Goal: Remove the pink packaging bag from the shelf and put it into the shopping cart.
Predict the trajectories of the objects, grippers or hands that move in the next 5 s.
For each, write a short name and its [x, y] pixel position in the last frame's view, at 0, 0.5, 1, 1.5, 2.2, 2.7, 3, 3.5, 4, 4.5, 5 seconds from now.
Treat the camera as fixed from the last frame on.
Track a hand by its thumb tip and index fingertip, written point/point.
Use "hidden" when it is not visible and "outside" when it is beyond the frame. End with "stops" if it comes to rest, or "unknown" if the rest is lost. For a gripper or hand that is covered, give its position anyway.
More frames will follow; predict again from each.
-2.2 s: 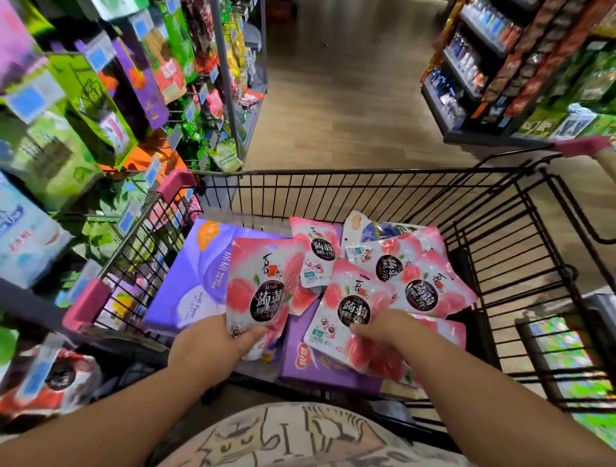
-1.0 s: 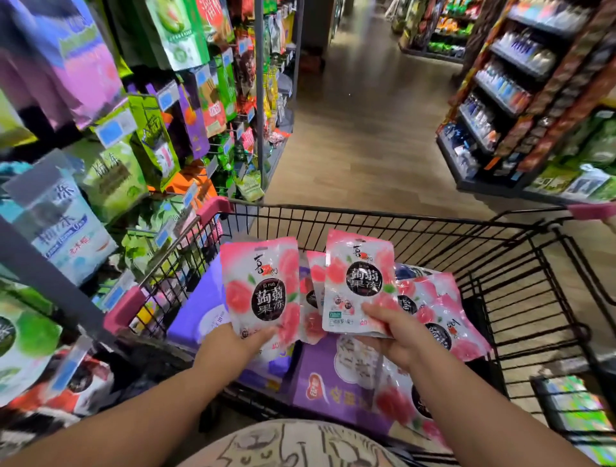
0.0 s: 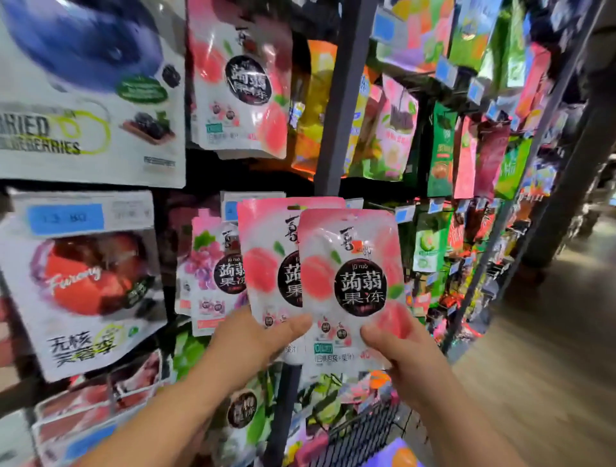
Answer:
pink peach jelly pouch: [273, 274] [194, 172] [124, 103] [134, 95] [249, 70] [261, 79] [252, 85] [249, 86] [243, 92] [243, 92] hidden
pink peach jelly pouch: [353, 287] [298, 151] [276, 76] [260, 69] [216, 47] [177, 27] [177, 27] [177, 27] [177, 27] hidden hidden
left hand: [312, 317]/[278, 348] [243, 214]/[206, 249] [153, 157]/[121, 185] [155, 142]/[115, 182] [244, 64]/[235, 113] [239, 52]/[222, 89] [233, 64]/[213, 91] [226, 96]/[209, 116] [249, 163]/[200, 134] [380, 362]/[363, 344] outside
right hand: [359, 339]/[358, 314] [307, 198]/[325, 162] [281, 115]/[319, 61] [272, 108]/[301, 53] [268, 81]/[291, 31] [277, 82]/[295, 42] [270, 87]/[280, 58] [257, 101]/[283, 66] [287, 135]/[291, 111] [391, 317]/[386, 299] outside

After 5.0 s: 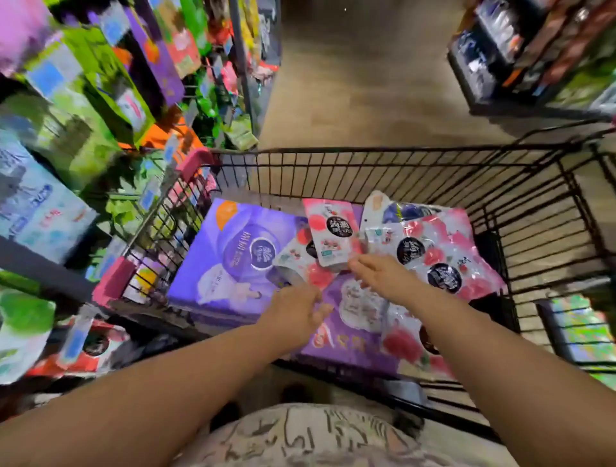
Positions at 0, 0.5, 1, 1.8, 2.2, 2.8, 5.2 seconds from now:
pink peach jelly pouch: [414, 342] [414, 342] [433, 348] [370, 311] [337, 282] [325, 262] hidden
pink peach jelly pouch: [449, 276] [449, 276] [449, 276] [449, 276] [450, 292] [428, 246] hidden
left hand: [328, 305]/[316, 307] [346, 359]/[354, 322] [347, 358]/[355, 318] [346, 304]/[339, 319] [318, 289]/[317, 290] [312, 267]/[304, 265] unknown
right hand: [349, 265]/[348, 271] [419, 341]/[415, 323] [439, 345]/[456, 317] [431, 249]/[437, 245] [443, 296]/[484, 320] [433, 247]/[435, 242] unknown

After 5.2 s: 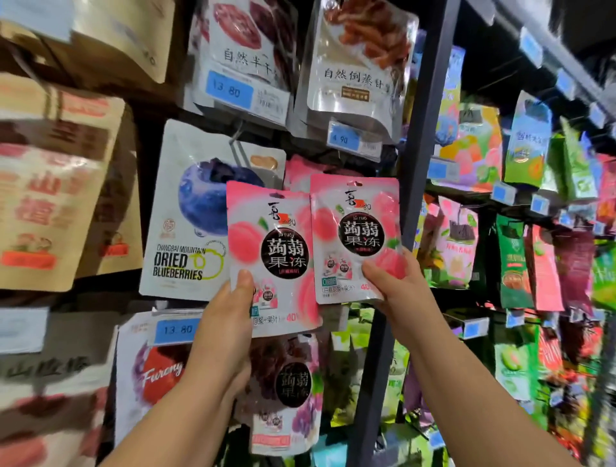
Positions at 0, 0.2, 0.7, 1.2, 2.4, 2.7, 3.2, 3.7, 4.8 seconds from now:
pink peach jelly pouch: [274, 258] [255, 254] [244, 245] [282, 233] [336, 212] [329, 214] [317, 213] [320, 214] hidden
pink peach jelly pouch: [356, 238] [343, 223] [334, 215] [341, 213] hidden hidden hidden hidden hidden
left hand: [251, 262]/[266, 275] [220, 263]/[243, 267] [210, 256]/[234, 261] [253, 231]/[272, 251] [329, 204]/[316, 167] [333, 204]/[316, 175] [309, 209]/[294, 182] [317, 235]/[294, 199] outside
right hand: [361, 266]/[374, 244] [349, 247]/[364, 226] [339, 234]/[349, 222] [353, 222]/[341, 219] [358, 215]/[359, 193] [346, 212]/[349, 197] [325, 219]/[338, 207] [341, 227]/[349, 207] outside

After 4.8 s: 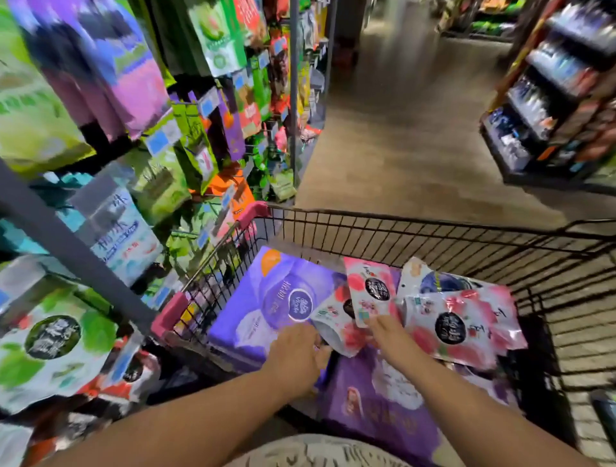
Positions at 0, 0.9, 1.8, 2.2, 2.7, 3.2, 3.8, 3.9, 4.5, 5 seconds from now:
pink peach jelly pouch: [372, 291] [371, 299] [265, 300] [260, 305] [235, 291] [96, 208] outside hidden hidden hidden
pink peach jelly pouch: [340, 320] [340, 320] [361, 315] [353, 314] [323, 274] [185, 192] outside outside hidden hidden
left hand: [330, 347]/[314, 342] [323, 344]/[316, 357] [257, 307]/[248, 342] [251, 308]/[242, 344] [229, 290]/[230, 325] [124, 203]/[142, 261] outside outside unknown
right hand: [366, 319]/[364, 331] [377, 320]/[376, 319] [358, 329]/[371, 346] [347, 337]/[349, 341] [342, 281]/[341, 279] [236, 195]/[238, 205] outside outside unknown

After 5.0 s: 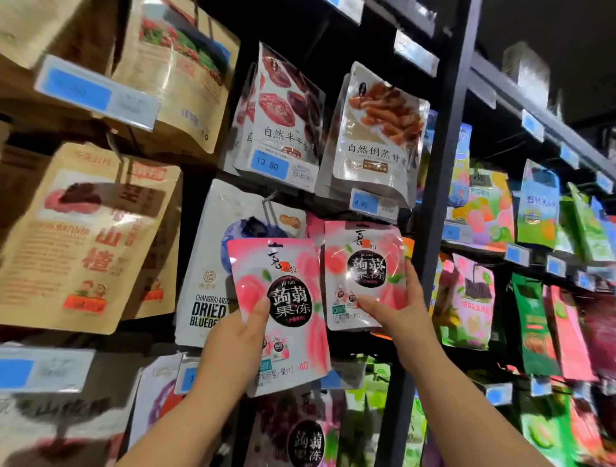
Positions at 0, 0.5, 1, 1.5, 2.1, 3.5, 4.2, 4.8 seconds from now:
pink peach jelly pouch: [283, 308] [289, 294] [347, 276] [360, 271] [348, 276] [344, 275] hidden hidden
pink peach jelly pouch: [364, 273] [355, 274] [334, 256] [314, 239] hidden hidden hidden hidden
left hand: [262, 291]/[249, 337] [269, 269]/[257, 311] [332, 255]/[334, 288] [339, 251]/[326, 248] [345, 257]/[327, 229] [396, 444]/[381, 409] unknown
right hand: [356, 302]/[404, 253] [348, 290]/[385, 261] [363, 286]/[382, 256] [369, 284]/[386, 259] [359, 283]/[372, 261] [421, 415]/[417, 389] unknown

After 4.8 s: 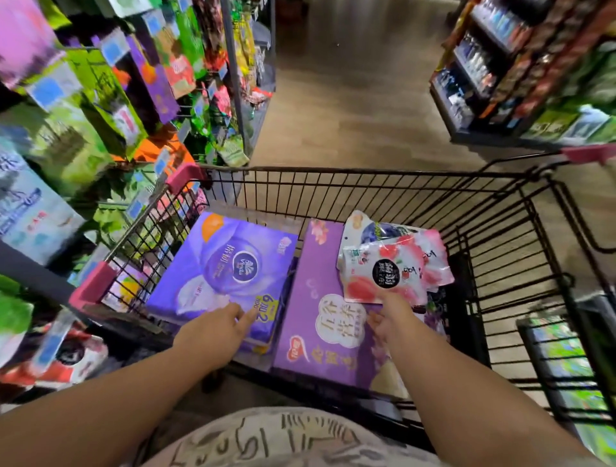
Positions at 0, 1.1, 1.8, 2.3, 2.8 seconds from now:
pink peach jelly pouch: [384, 273] [260, 280] [256, 289] [255, 289] [242, 274]
pink peach jelly pouch: [431, 256] [431, 256] [408, 261] [401, 253] [331, 224]
left hand: [255, 308]/[242, 320] [257, 300]/[248, 324] [235, 303]/[236, 279] [239, 307]/[231, 315] [242, 290]/[230, 324]
right hand: [368, 292]/[371, 294] [282, 275]/[284, 287] [387, 279]/[389, 277] [395, 268]/[397, 269] [362, 223]/[357, 226]

